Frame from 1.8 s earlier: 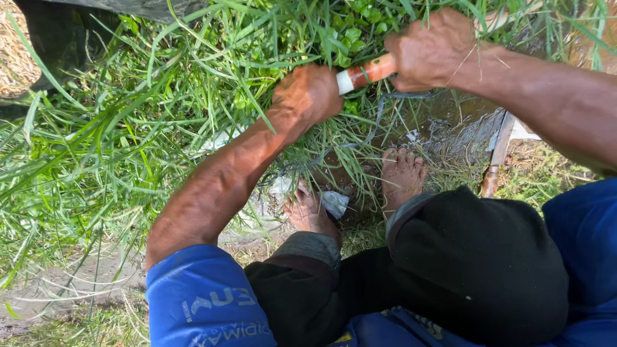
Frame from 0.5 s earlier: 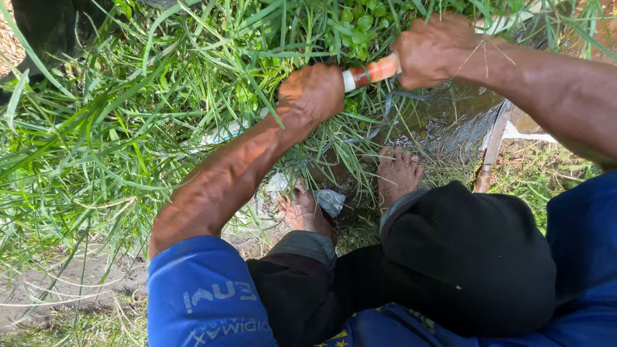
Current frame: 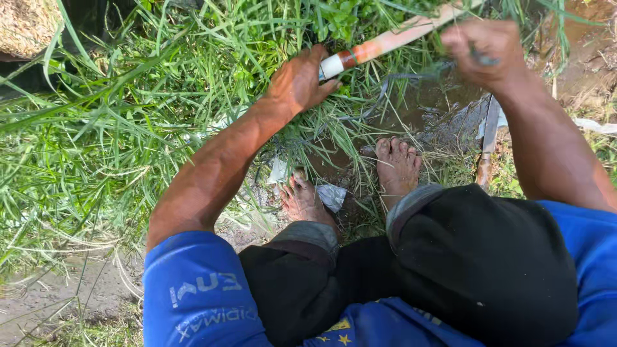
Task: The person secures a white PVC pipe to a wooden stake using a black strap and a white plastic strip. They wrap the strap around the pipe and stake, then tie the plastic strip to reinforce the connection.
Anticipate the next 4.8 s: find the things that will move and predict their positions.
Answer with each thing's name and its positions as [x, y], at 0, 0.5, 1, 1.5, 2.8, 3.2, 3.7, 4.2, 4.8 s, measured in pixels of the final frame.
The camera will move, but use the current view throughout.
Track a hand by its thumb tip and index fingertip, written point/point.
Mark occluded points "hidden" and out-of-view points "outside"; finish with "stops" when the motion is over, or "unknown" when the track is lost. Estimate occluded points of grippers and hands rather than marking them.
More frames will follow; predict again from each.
black rubber strap: [390, 81] [409, 118] [406, 104] [357, 101] [378, 92] [385, 96] [375, 70] [361, 57] [358, 48]
white and tan jointed PVC pipe: [335, 65] [336, 60] [337, 58] [370, 41] [364, 49] [374, 48] [374, 42] [367, 45] hidden
left hand: [336, 86]/[322, 57] [324, 85]/[318, 62] [334, 85]/[325, 47] [362, 56]/[360, 29] [346, 51]/[345, 33] [356, 54]/[359, 48] [361, 66]/[364, 59] [365, 54]/[354, 66] [358, 56]/[356, 50]
right hand: [447, 43]/[450, 41] [496, 85]/[502, 74] [468, 79]/[459, 69] [374, 70]/[369, 63] [368, 57]/[365, 58] [383, 76]/[372, 72] [370, 59]/[368, 56] [368, 70]/[369, 63] [376, 46]/[373, 43]

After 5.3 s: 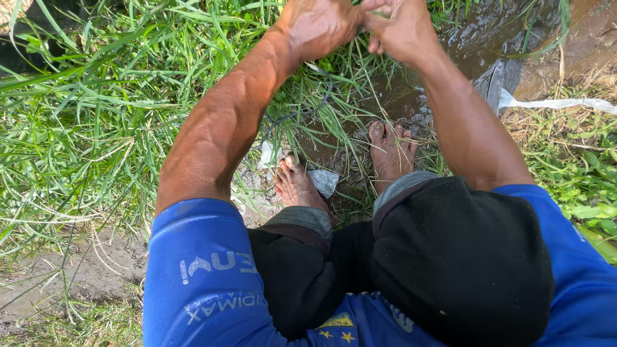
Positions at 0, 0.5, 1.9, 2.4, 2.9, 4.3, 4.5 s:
black rubber strap: [328, 92] [335, 77] [355, 28] [348, 13] [337, 28] [340, 13] [341, 18]
white and tan jointed PVC pipe: hidden [311, 42] [311, 42] [311, 42] [311, 42] [305, 26] [308, 31]
left hand: [353, 25]/[348, 17] [362, 29]/[350, 33] outside [349, 30]/[353, 22] [350, 22]/[337, 18] [337, 34]/[345, 43] [334, 50]/[340, 60]
right hand: [364, 18]/[366, 19] [357, 37]/[369, 39] [358, 53]/[362, 51] [367, 23]/[364, 18] [341, 11]/[345, 12] outside outside

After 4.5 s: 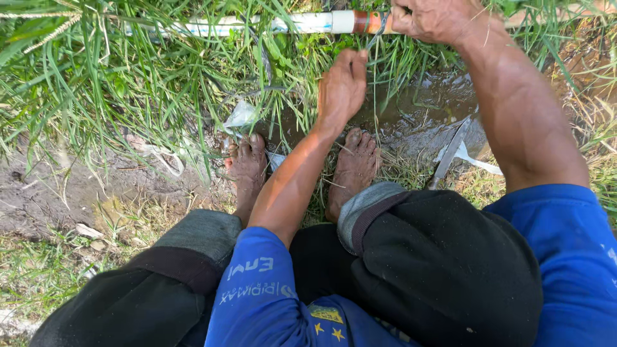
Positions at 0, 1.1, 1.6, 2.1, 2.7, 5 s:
black rubber strap: [380, 27] [389, 24] [392, 0] [391, 24] [385, 21] [381, 23]
white and tan jointed PVC pipe: [345, 21] [356, 18] [320, 21] [379, 22] [376, 22] [304, 22]
right hand: [394, 13]/[409, 13] [378, 7]/[385, 13] unknown

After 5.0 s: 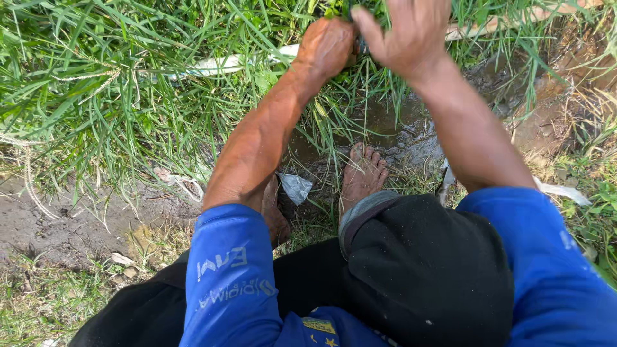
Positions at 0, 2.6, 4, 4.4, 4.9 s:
black rubber strap: [361, 45] [350, 36] [363, 41] [347, 69] [361, 40]
white and tan jointed PVC pipe: [289, 52] [284, 50] [340, 42] [343, 46] [339, 41]
left hand: [351, 55]/[349, 38] [348, 43]/[342, 36] [327, 58]/[326, 37] [329, 59]/[327, 38] [333, 54]/[329, 36]

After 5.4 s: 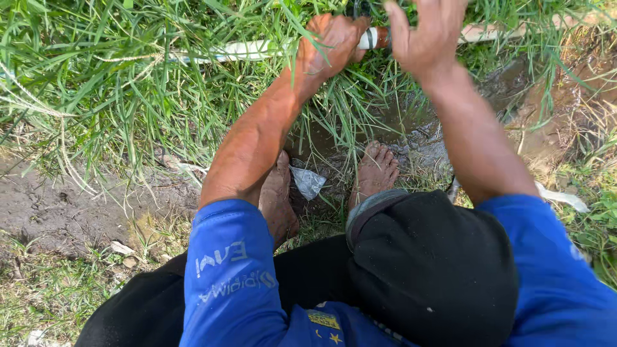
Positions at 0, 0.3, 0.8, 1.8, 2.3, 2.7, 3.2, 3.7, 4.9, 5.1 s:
black rubber strap: [370, 38] [389, 37] [391, 41] [352, 22] [365, 30] [375, 36] [348, 55] [352, 48] [351, 38] [356, 28]
white and tan jointed PVC pipe: [367, 39] [364, 38] [367, 41] [265, 48] [300, 45] [328, 42] [363, 39] stops
left hand: [359, 46]/[359, 30] [356, 50]/[353, 29] [358, 58]/[354, 33] [342, 65]/[349, 33] [307, 99]/[317, 88] [365, 36]/[360, 26] [348, 25]/[344, 29] [353, 37]/[333, 44] outside/[338, 13] outside/[344, 14]
right hand: [388, 35]/[396, 33] [354, 64]/[353, 65] [338, 63]/[333, 69] [359, 40]/[367, 38] unknown

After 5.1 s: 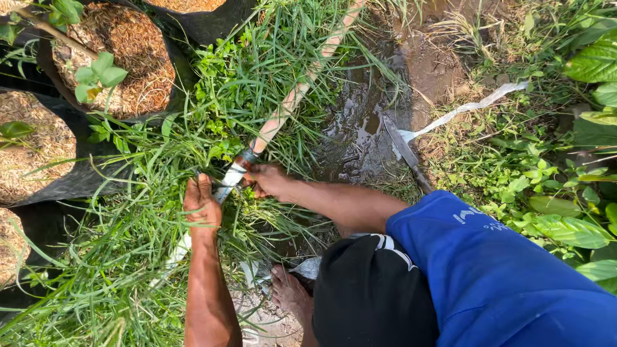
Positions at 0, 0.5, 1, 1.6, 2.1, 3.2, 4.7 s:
black rubber strap: [231, 177] [242, 184] [235, 193] [224, 193] [233, 187] stops
left hand: [205, 178]/[213, 185] [217, 178]/[222, 184] [222, 181]/[222, 185] [218, 184]/[217, 188] [216, 188]/[215, 186] [223, 197]/[222, 196] [231, 200]/[239, 201]
right hand: [250, 180]/[248, 180] [250, 175]/[245, 173] [239, 180]/[239, 180] [225, 203]/[228, 185] [229, 188]/[231, 184] [216, 190]/[216, 189] [239, 172]/[245, 167]

